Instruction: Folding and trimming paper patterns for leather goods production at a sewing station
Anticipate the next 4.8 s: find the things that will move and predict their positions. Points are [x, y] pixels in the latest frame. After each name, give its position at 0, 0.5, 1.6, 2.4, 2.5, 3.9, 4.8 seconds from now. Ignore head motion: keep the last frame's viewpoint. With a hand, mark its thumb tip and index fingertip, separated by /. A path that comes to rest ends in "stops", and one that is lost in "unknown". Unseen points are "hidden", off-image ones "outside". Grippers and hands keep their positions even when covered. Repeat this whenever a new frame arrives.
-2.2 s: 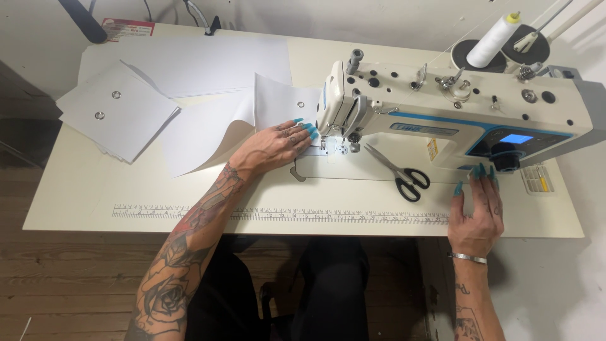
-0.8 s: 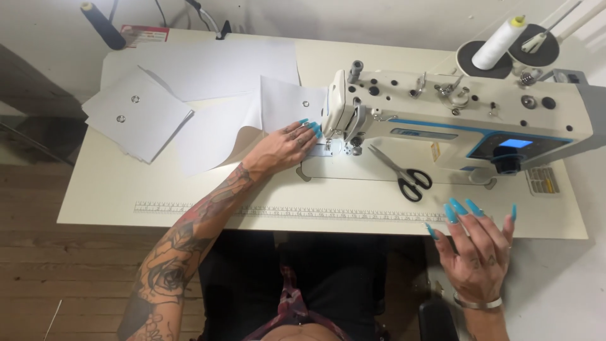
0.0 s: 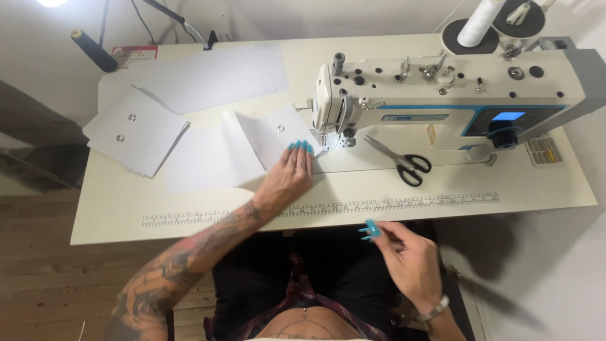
white strip with eyelet patch: [244, 153] [282, 202] [295, 200] [300, 186] stops
left hand: [301, 166]/[314, 150] [322, 160]/[322, 152] [313, 179]/[312, 155] stops
right hand: [373, 234]/[375, 220] [343, 176]/[332, 176] [328, 169]/[335, 157] [337, 173]/[348, 154] stops

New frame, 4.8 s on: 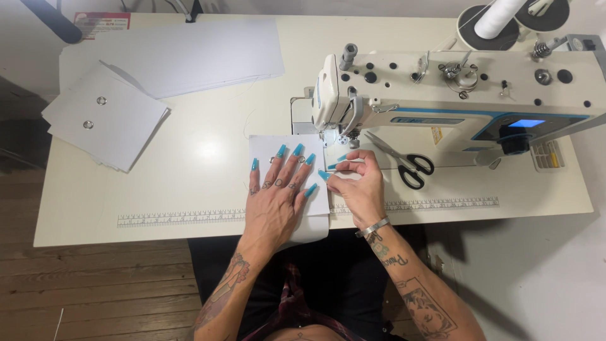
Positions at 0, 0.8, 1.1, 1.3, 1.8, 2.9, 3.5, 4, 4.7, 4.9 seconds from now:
right hand: [330, 180]/[349, 158] [331, 182]/[350, 160] [332, 181]/[352, 159] [332, 180]/[352, 159] [332, 187]/[351, 168] [316, 218]/[315, 191] [317, 216]/[317, 191] [317, 217]/[316, 190] [324, 231]/[319, 198] [325, 235]/[319, 202]

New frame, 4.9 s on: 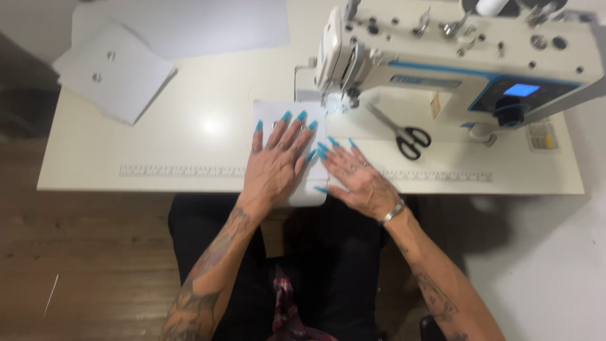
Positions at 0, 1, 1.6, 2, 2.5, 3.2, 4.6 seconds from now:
left hand: [312, 153]/[312, 127] [312, 148]/[311, 123] [310, 146]/[312, 119] [310, 145]/[311, 118] [310, 145]/[311, 118] [312, 151]/[314, 124] [303, 179]/[317, 162]
right hand: [322, 190]/[318, 158] [318, 197]/[320, 158] [319, 186]/[319, 150] [319, 185]/[319, 149] [319, 185]/[320, 149] [321, 194]/[321, 163] [323, 203]/[321, 208]

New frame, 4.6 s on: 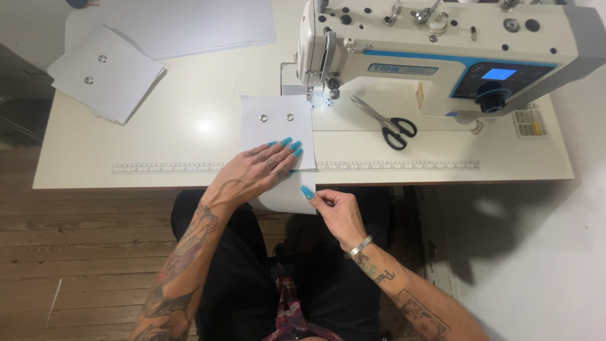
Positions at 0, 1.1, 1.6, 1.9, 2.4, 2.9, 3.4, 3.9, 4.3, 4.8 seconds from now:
left hand: [288, 173]/[301, 155] [282, 178]/[301, 162] [284, 179]/[302, 162] [282, 180]/[301, 162] [288, 184]/[301, 160] [300, 132]/[300, 108] [300, 131]/[297, 106] [295, 136]/[281, 106] [289, 127]/[283, 103] [288, 123]/[283, 100]
right hand: [310, 197]/[308, 201] [312, 197]/[309, 202] [312, 196]/[310, 200] [316, 196]/[315, 203] [308, 194]/[306, 167] [304, 196]/[305, 167] [301, 201]/[304, 173] [299, 203]/[302, 173] [297, 205]/[303, 172] [296, 208]/[303, 166]

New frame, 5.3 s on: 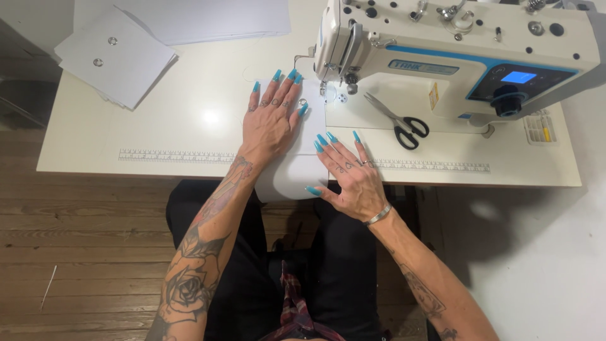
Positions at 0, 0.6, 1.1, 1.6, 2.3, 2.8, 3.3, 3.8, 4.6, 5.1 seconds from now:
white strip with eyelet patch: [291, 142] [290, 131] [289, 125] [288, 121] [290, 120] [289, 119] [289, 117] [288, 113] stops
left hand: [303, 107]/[298, 82] [303, 92]/[299, 65] [301, 80]/[299, 55] [306, 81]/[303, 54] [305, 90]/[305, 65] [304, 88]/[306, 63] [304, 86]/[307, 61] [305, 82]/[307, 58] [305, 78]/[306, 53] [307, 75]/[307, 51]
right hand: [311, 191]/[317, 151] [308, 173]/[317, 134] [308, 158]/[315, 120] [303, 146]/[314, 110] [305, 139]/[315, 107] [305, 144]/[313, 111] [302, 166]/[310, 129] stops

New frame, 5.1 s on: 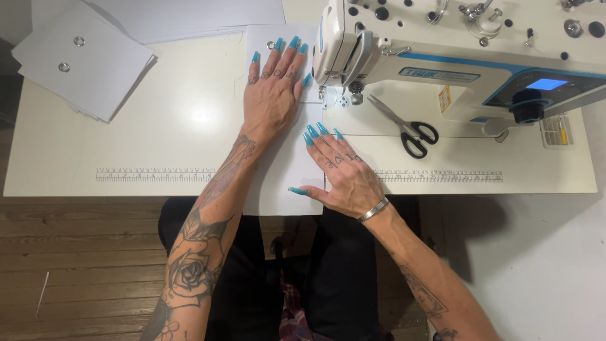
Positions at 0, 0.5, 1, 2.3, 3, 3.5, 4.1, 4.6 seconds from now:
white strip with eyelet patch: [285, 121] [285, 120] [284, 119] [284, 117] [284, 118] [283, 117] [283, 119] [276, 132]
left hand: [303, 78]/[302, 50] [301, 75]/[300, 46] [302, 74]/[299, 44] [301, 73]/[301, 45] [305, 71]/[301, 41] [302, 68]/[301, 35] [299, 70]/[299, 35] [286, 93]/[269, 58]
right hand: [299, 189]/[308, 142] [375, 167]/[384, 139] [460, 148]/[484, 135] [468, 146]/[471, 139] [459, 155]/[494, 140] [446, 156]/[476, 144] [379, 162]/[386, 144] [418, 169]/[426, 147]

